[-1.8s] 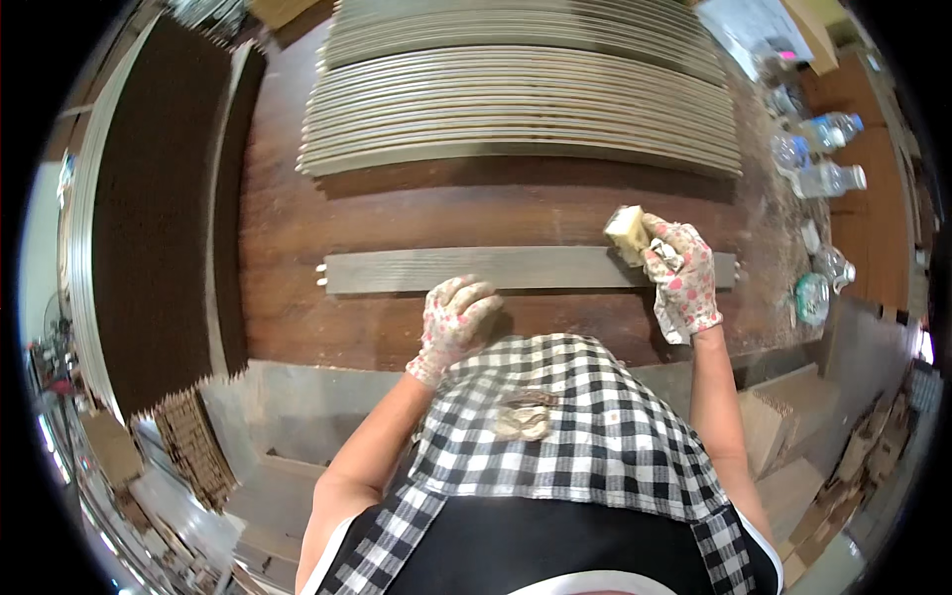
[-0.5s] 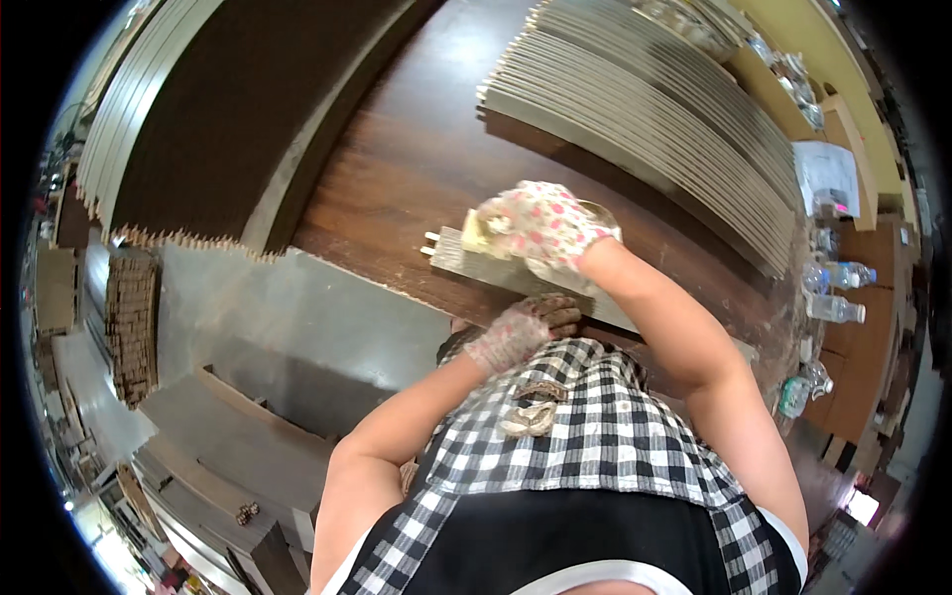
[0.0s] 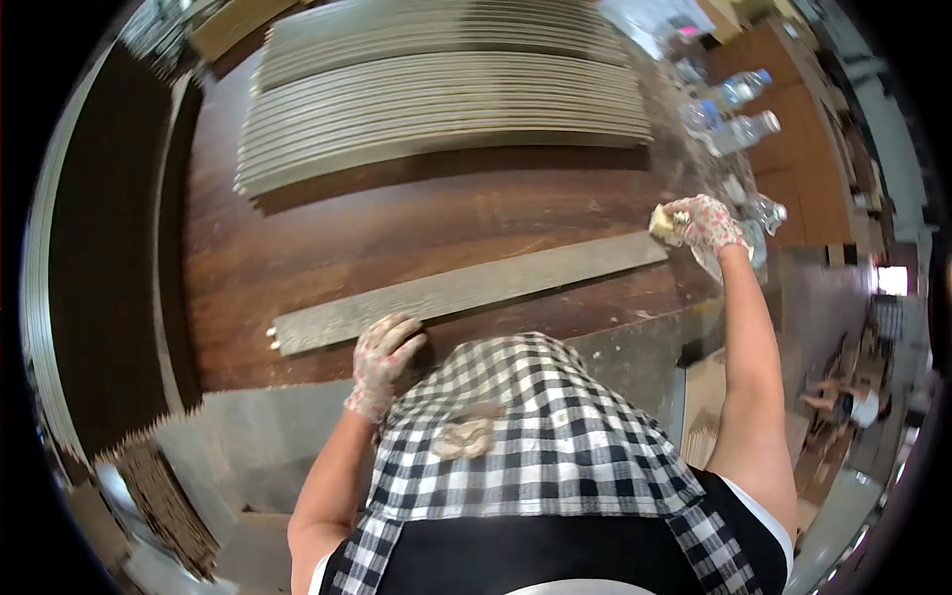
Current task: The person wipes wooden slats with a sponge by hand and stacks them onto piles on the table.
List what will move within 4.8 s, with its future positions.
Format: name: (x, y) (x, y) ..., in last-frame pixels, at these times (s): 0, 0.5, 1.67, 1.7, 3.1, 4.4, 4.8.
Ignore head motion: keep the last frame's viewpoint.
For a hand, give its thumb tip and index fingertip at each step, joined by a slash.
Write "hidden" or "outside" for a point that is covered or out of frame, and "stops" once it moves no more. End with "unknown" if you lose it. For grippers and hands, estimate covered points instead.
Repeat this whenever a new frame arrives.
yellow sponge with clip: (666, 225) (752, 234) stops
white rag: (705, 259) (747, 277) (648, 262) (649, 252) (657, 255) (548, 244) (629, 237)
grey wooden slat with dowels: (476, 287) (558, 265) (518, 265) (515, 265) (509, 275) (152, 222) (154, 189)
left hand: (412, 353)/(422, 337) (435, 312)/(429, 280) (433, 302)/(435, 275) (432, 302)/(434, 275) (445, 302)/(454, 255) (165, 249)/(147, 248) (265, 187)/(212, 159)
right hand: (679, 224)/(669, 213) (758, 238)/(761, 231) (660, 225)/(661, 218) (648, 222)/(651, 212) (683, 227)/(687, 218) (550, 212)/(552, 187) (626, 195)/(633, 199)

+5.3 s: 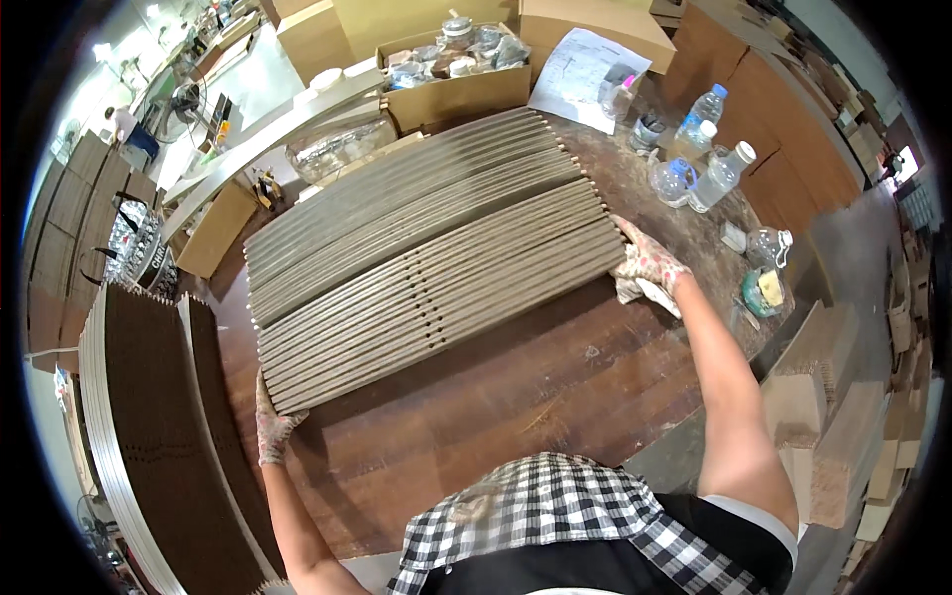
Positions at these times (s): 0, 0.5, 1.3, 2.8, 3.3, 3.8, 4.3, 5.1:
white rag: (641, 287) (686, 331) (643, 257) (756, 351) (755, 316) (701, 394) (691, 382) (695, 378)
bundle of grey wooden slats: (446, 320) (470, 379) (514, 439) hidden hidden hidden hidden hidden
bundle of grey wooden slats: (419, 260) (419, 260) (430, 281) (531, 426) (532, 415) (532, 415) (532, 415) hidden
grey wooden slat with dowels: hidden hidden hidden (416, 238) (416, 238) (426, 239) (493, 274) (547, 384)
left hand: (310, 411)/(266, 363) (322, 456)/(284, 407) (304, 391)/(258, 348) (285, 488)/(287, 460) (294, 417)/(285, 385) (398, 270)/(389, 260) (404, 391)/(387, 317) (458, 464)/(459, 404)
right hand: (619, 277)/(615, 217) (660, 323)/(647, 272) (614, 233)/(619, 176) (715, 324)/(704, 304) (749, 274)/(740, 265) (716, 352)/(721, 347) (687, 354)/(702, 340) (697, 341)/(705, 340)

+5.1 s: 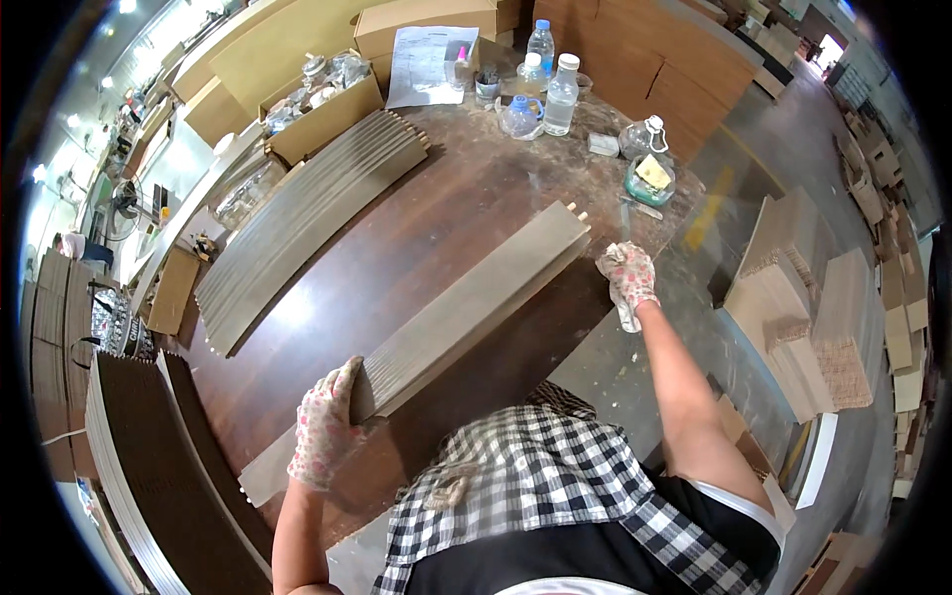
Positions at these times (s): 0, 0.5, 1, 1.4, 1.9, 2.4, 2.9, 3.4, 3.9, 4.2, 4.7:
yellow sponge with clip: (653, 173) (653, 173) (655, 162) (603, 230) (463, 370) (249, 490) (219, 529) (196, 512) (232, 517) (295, 471) (467, 341)
white rag: (619, 295) (668, 221) (682, 210) (666, 272) (610, 342) (407, 447) hidden hidden hidden hidden hidden
grey wooden slat with dowels: (439, 330) (440, 338) (441, 339) (402, 362) (402, 362) (367, 384) (343, 402) (343, 402) (343, 402) (343, 402) (387, 367)
left hand: (379, 424)/(355, 362) (379, 432)/(341, 369) (396, 420)/(347, 361) (532, 342)/(485, 247) (559, 342)/(508, 280) (374, 412)/(346, 385) (385, 415)/(385, 384) (408, 450)/(420, 424) (385, 519)/(392, 514) (278, 533)/(285, 526) (319, 420)/(304, 396)
right hand: (605, 258)/(614, 256) (660, 183)/(668, 163) (662, 175)/(666, 162) (643, 235)/(601, 216) (586, 336)/(548, 257) (360, 431)/(352, 348) (256, 488)/(236, 477) (248, 469)/(225, 448) (335, 479)/(306, 453) (379, 444)/(374, 420) (521, 339)/(524, 316)

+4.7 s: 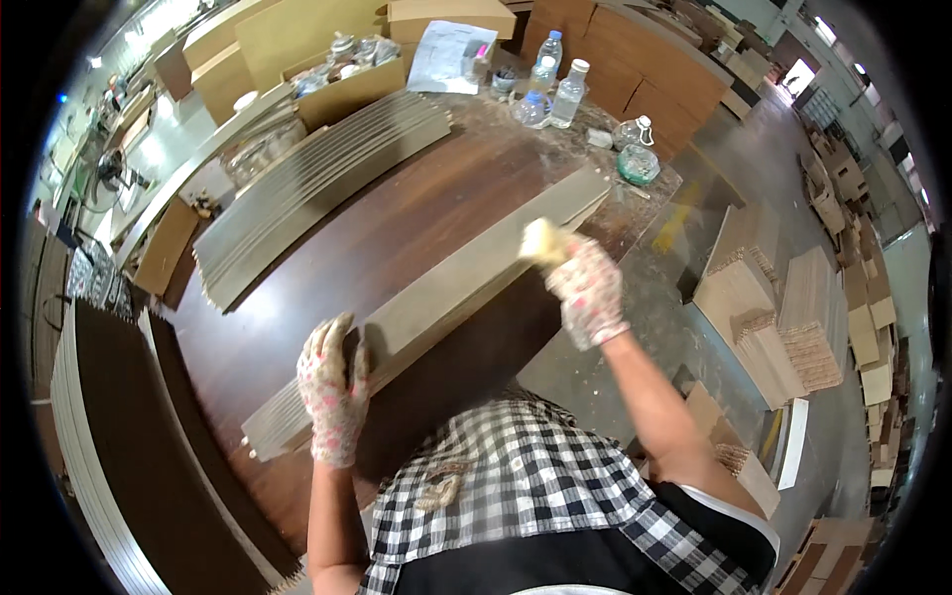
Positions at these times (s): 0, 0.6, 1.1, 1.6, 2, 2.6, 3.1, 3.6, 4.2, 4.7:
yellow sponge with clip: (543, 242) (646, 178) (598, 178) (547, 138) (570, 180) (574, 151) (278, 349) (400, 284) (366, 257) (248, 466)
white rag: hidden (641, 239) (623, 246) (581, 209) (641, 231) (616, 217) (371, 357) (487, 276) (457, 285) hidden
grey wooden slat with dowels: (439, 290) (453, 265) (456, 293) (461, 293) (458, 299) (413, 330) (389, 345) (385, 350) (372, 348) (407, 314)
left hand: (357, 349)/(344, 321) (360, 363)/(352, 309) (395, 375)/(368, 314) (395, 376)/(367, 321) (398, 381)/(366, 323) (409, 390)/(412, 371) (432, 383)/(428, 363) (433, 383)/(429, 360) (421, 342)/(392, 312) (443, 337)/(418, 300)
right hand: (557, 274)/(559, 254) (651, 195)/(659, 181) (620, 200)/(624, 180) (569, 158)/(557, 147) (590, 187)/(582, 166) (591, 168)/(588, 146) (304, 347)/(279, 322) (425, 282)/(400, 261) (399, 257)/(380, 226) (267, 455)/(246, 443)

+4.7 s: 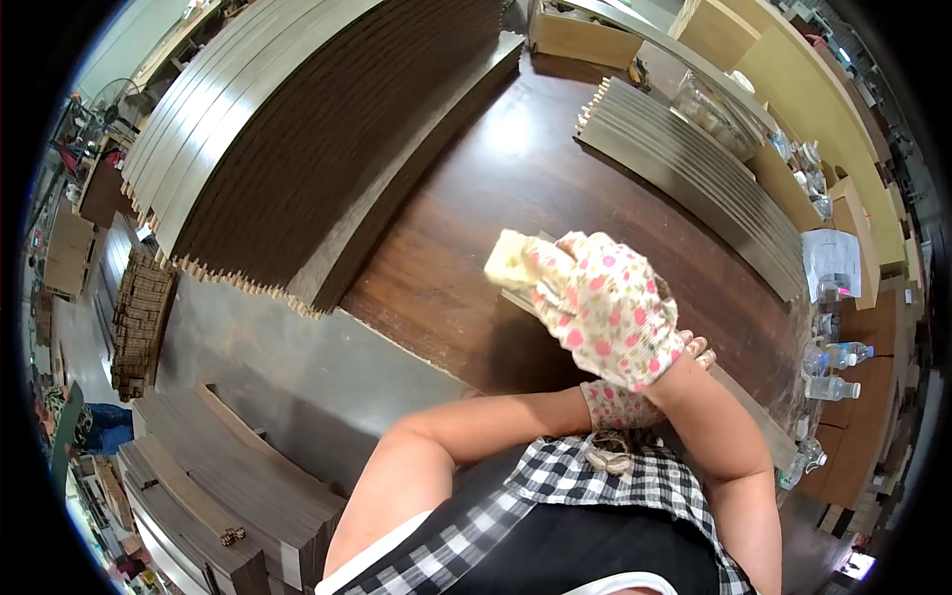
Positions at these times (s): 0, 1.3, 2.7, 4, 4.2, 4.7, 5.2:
yellow sponge with clip: (513, 262) (801, 343) (744, 313) (744, 321) (735, 316) (640, 284) (636, 283)
white rag: hidden (746, 401) (714, 384) (718, 396) (712, 392) (654, 368) (651, 365)
grey wooden slat with dowels: (677, 354) (610, 269) (405, 146) (410, 133) stops
left hand: (685, 403)/(702, 366) (567, 293)/(575, 234) (408, 180)/(379, 162) (404, 184)/(399, 164) (410, 227)/(412, 210) (330, 293)/(321, 287) (325, 296)/(319, 289)
right hand: (547, 289)/(546, 255) (776, 382)/(777, 338) (757, 359)/(755, 311) (755, 363)/(763, 324) (747, 360)/(759, 317) (670, 342)/(687, 292) (665, 337)/(677, 282)

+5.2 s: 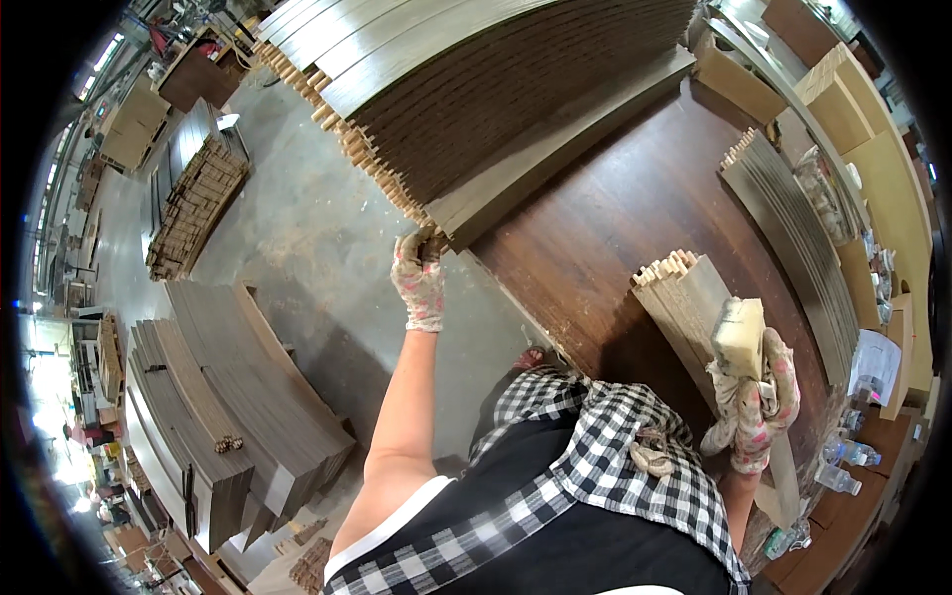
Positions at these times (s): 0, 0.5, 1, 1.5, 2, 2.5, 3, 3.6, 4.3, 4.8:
yellow sponge with clip: (739, 336) (737, 338) (691, 292) (679, 306) (728, 403) (782, 559) (819, 500) (801, 450) (725, 235) (820, 511)
white rag: (726, 411) (728, 411) hidden hidden hidden (738, 570) (773, 532) (756, 494) (691, 337) (776, 523)
grey wooden slat with dowels: (717, 350) (717, 350) (717, 350) (717, 350) (717, 350) (752, 436) (766, 446) (775, 434) (771, 415) (769, 453)
left hand: (430, 239)/(427, 231) (431, 239)/(428, 230) (518, 236)/(515, 213) (599, 233)/(608, 210) (730, 317)/(752, 300) (735, 329)/(748, 318) (760, 399)/(766, 389) (711, 272)/(694, 209) (603, 222)/(610, 188) (720, 399)/(761, 381)
right hand: (745, 390)/(770, 349) (746, 391)/(768, 347) (699, 336)/(718, 303) (677, 355)/(696, 339) (710, 442)/(730, 439) (775, 559)/(782, 558) (814, 499)/(808, 497) (783, 465)/(806, 460) (715, 277)/(768, 245) (811, 514)/(820, 520)

